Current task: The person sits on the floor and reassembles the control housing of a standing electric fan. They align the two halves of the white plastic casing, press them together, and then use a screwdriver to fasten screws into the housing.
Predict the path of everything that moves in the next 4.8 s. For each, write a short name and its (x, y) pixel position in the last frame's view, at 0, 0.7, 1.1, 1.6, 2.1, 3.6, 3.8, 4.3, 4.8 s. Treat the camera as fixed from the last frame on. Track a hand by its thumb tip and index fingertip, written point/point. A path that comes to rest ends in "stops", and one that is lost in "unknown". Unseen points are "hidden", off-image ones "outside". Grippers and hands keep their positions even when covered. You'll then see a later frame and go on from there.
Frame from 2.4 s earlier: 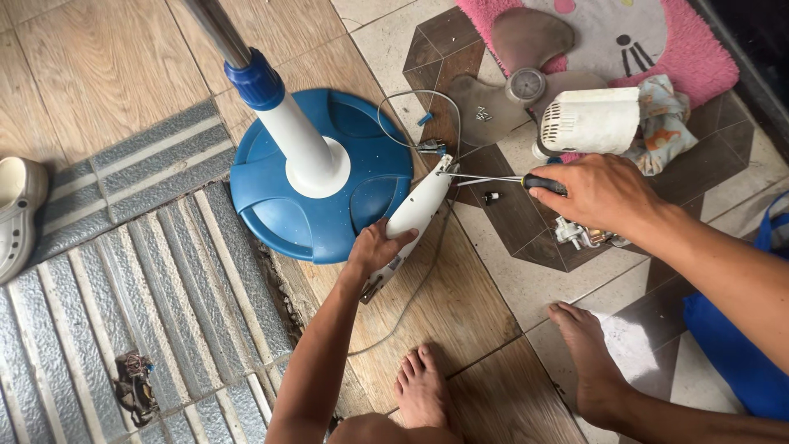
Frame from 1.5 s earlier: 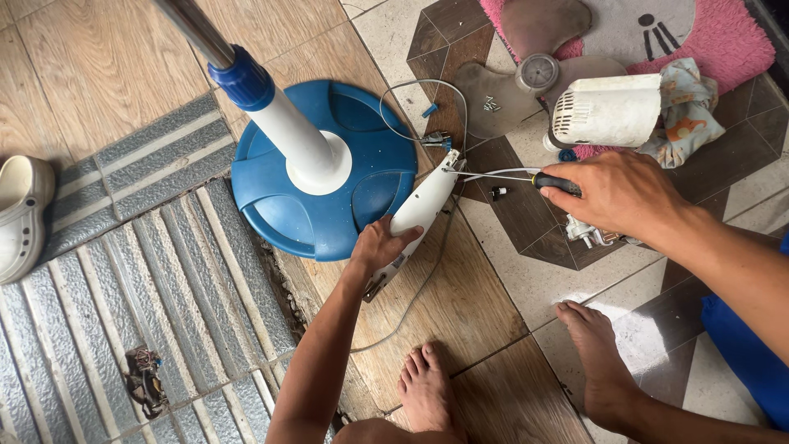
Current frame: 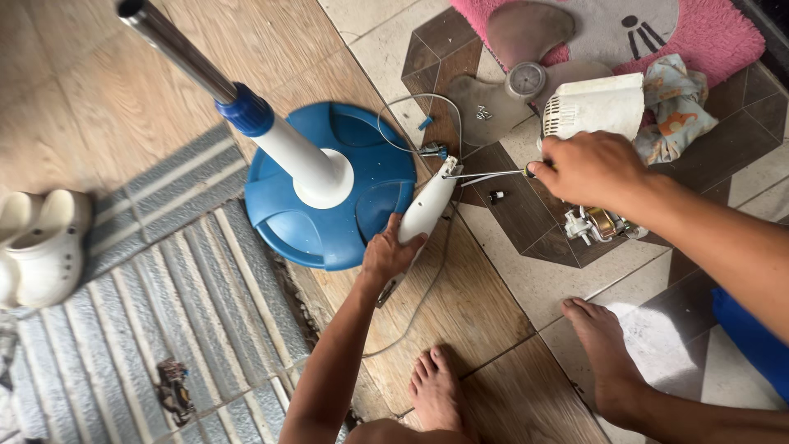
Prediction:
white plastic fan control housing: (418, 226) (406, 227) (405, 233) (403, 230) (395, 228) (393, 240) (390, 238) (383, 235) (378, 234)
yellow and black screwdriver: (528, 171) (528, 163) (515, 157) (512, 157) (482, 164) (521, 177) (518, 186) (516, 195) (512, 193)
left hand: (423, 237)/(401, 212) (421, 234)/(388, 212) (421, 240)/(387, 221) (416, 237)/(385, 220) (405, 240)/(380, 221) (426, 190)/(393, 179) (421, 186)/(393, 180) (416, 188)/(390, 182) (414, 181)/(382, 175)
right hand: (531, 168)/(547, 154) (527, 170)/(534, 165) (507, 164)/(515, 154) (501, 165)/(506, 155) (472, 162)/(480, 162) (527, 193)/(522, 166) (540, 202)/(514, 170) (530, 205)/(521, 202) (524, 189)/(513, 212)

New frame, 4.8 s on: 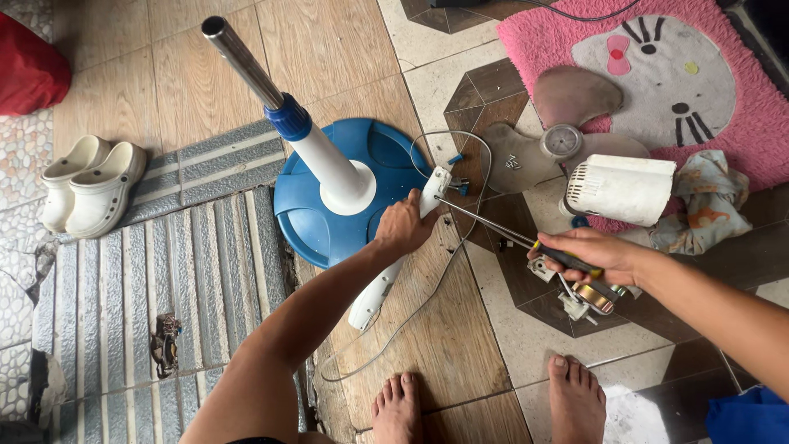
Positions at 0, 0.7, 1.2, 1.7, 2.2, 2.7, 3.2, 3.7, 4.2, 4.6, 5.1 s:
yellow and black screwdriver: (530, 242) (524, 241) (525, 242) (524, 241) (522, 238) (523, 236) (528, 222) (518, 225) (518, 234) (522, 234) (522, 242)
right hand: (541, 239)/(528, 260) (534, 254)/(528, 256) (537, 237)/(532, 258) (535, 239)/(529, 255) (528, 245)/(525, 227) (530, 256)/(529, 229) (528, 254)/(519, 233) (526, 239)/(517, 216) (525, 239)/(511, 241) (525, 245)/(515, 220) (524, 252)/(506, 231)

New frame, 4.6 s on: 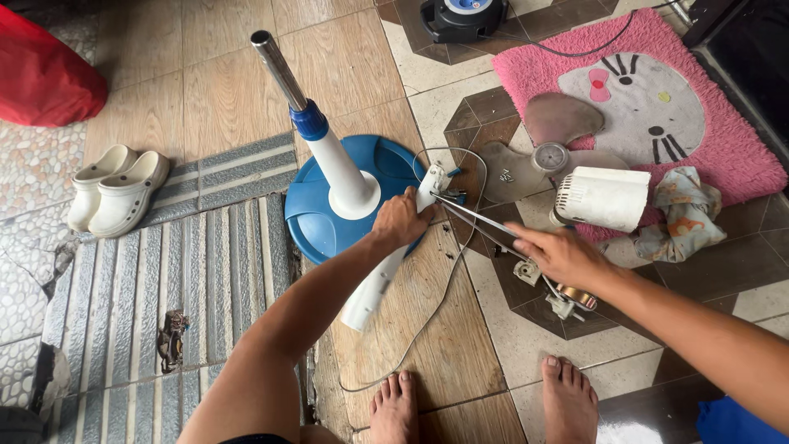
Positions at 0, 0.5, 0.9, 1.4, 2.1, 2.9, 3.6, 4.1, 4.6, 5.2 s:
white plastic fan control housing: (393, 249) (389, 248) (389, 253) (389, 254) (389, 257) (413, 240) (416, 238) (416, 245) (415, 244) (401, 242)
yellow and black screwdriver: (518, 236) (517, 242) (510, 237) (506, 245) (504, 244) (503, 158) (486, 180) (472, 181) (470, 181) (505, 195)
left hand: (436, 206)/(412, 193) (432, 213)/(410, 195) (431, 211)/(405, 192) (431, 218)/(409, 206) (425, 219)/(406, 212) (433, 199)/(434, 206) (440, 196)/(438, 208) (441, 199)/(437, 209) (440, 198)/(439, 206) (422, 196)/(416, 200)
right hand: (521, 244)/(511, 223) (519, 251)/(503, 232) (511, 247)/(499, 225) (514, 243)/(493, 245) (510, 252)/(498, 245) (498, 170)/(507, 162) (464, 190)/(464, 192) (449, 195)/(457, 198) (452, 198)/(457, 202) (500, 205)/(495, 185)

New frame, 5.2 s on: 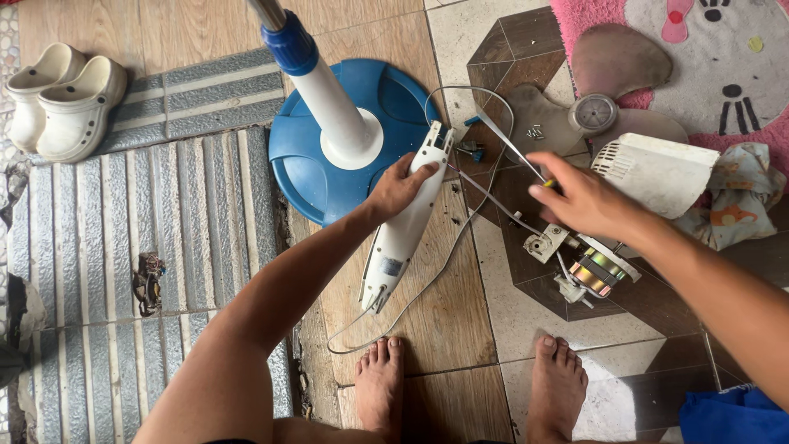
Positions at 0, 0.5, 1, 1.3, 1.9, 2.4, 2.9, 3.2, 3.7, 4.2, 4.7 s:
white plastic fan control housing: (406, 217) (397, 217) (397, 219) (397, 218) (395, 224) (398, 226) (397, 226) (398, 224) (396, 229) (389, 244) (392, 246)
yellow and black screwdriver: (541, 178) (539, 199) (535, 198) (535, 200) (542, 207) (532, 193) (531, 191) (537, 190) (518, 196) (522, 201) (595, 174)
left hand: (435, 166)/(427, 163) (430, 168)/(422, 161) (432, 169)/(422, 161) (433, 170)/(420, 161) (445, 182)/(414, 161) (441, 174)/(411, 166) (440, 177)/(412, 162) (438, 180)/(415, 166) (438, 196)/(419, 171) (437, 209)/(431, 195) (443, 209)/(433, 194)
right hand: (532, 192)/(529, 161) (557, 222)/(536, 191) (550, 221)/(532, 190) (547, 221)/(530, 189) (559, 224)/(557, 190) (536, 203)/(562, 190) (537, 204)/(572, 193) (545, 191)/(577, 191) (540, 216)/(573, 180) (535, 211)/(592, 182) (632, 127)/(647, 119)

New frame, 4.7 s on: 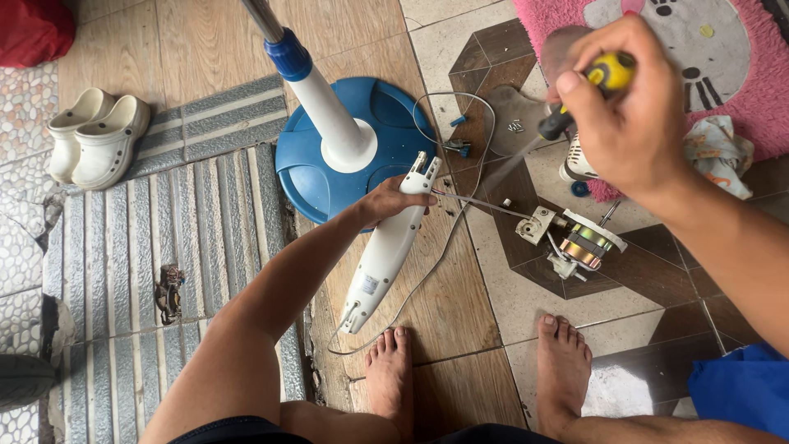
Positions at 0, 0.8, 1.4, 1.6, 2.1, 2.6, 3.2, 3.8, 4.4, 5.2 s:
yellow and black screwdriver: (545, 133) (494, 185) (487, 180) (486, 179) (493, 171) (493, 174) (486, 179) (488, 181) (493, 180) (554, 144)
left hand: (435, 204)/(427, 194) (444, 195)/(442, 197) (439, 176)/(447, 190) (437, 179)/(448, 171) (434, 177)/(445, 172) (435, 178)/(443, 173) (449, 210)/(451, 174) (448, 206)/(449, 175) (441, 199)/(444, 172) (437, 205)/(423, 167)
right hand: (565, 89)/(578, 82) (461, 191)/(463, 185) (458, 188)/(461, 182) (455, 186)/(459, 179) (466, 183)/(472, 175) (463, 187)/(460, 176) (459, 185)/(464, 181) (461, 188)/(466, 184) (467, 187)/(469, 186) (529, 113)/(527, 118)

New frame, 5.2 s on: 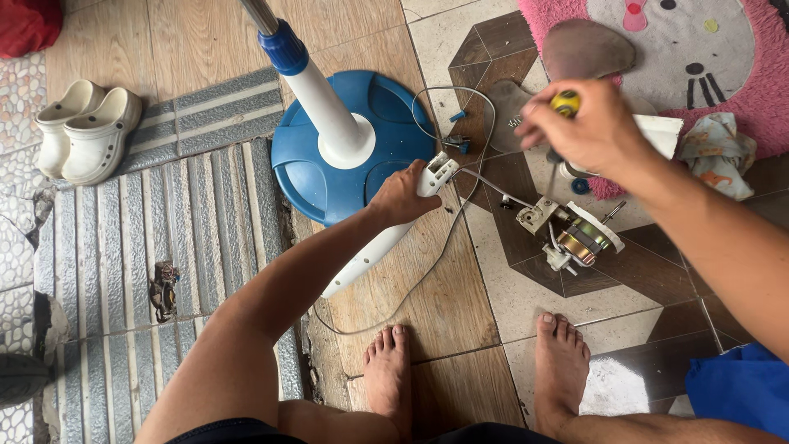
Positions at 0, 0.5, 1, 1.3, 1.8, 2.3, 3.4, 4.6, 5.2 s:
yellow and black screwdriver: (558, 142) (579, 144) (677, 279) (717, 335) (647, 318) (489, 182) (525, 151) (467, 156) (434, 183)
left hand: (437, 202)/(423, 163) (435, 208)/(419, 175) (437, 212)/(425, 205) (439, 208)/(434, 204) (447, 209)/(443, 203) (447, 206)/(445, 198) (439, 174)/(434, 178) (437, 177)/(426, 177) (435, 188)/(423, 179)
right hand: (533, 109)/(531, 115) (586, 78)/(591, 109) (582, 286)/(577, 277) (601, 320)/(597, 307) (574, 317)/(574, 308) (455, 192)/(455, 188) (507, 102)/(514, 92) (470, 143)/(504, 113) (452, 202)/(433, 163)

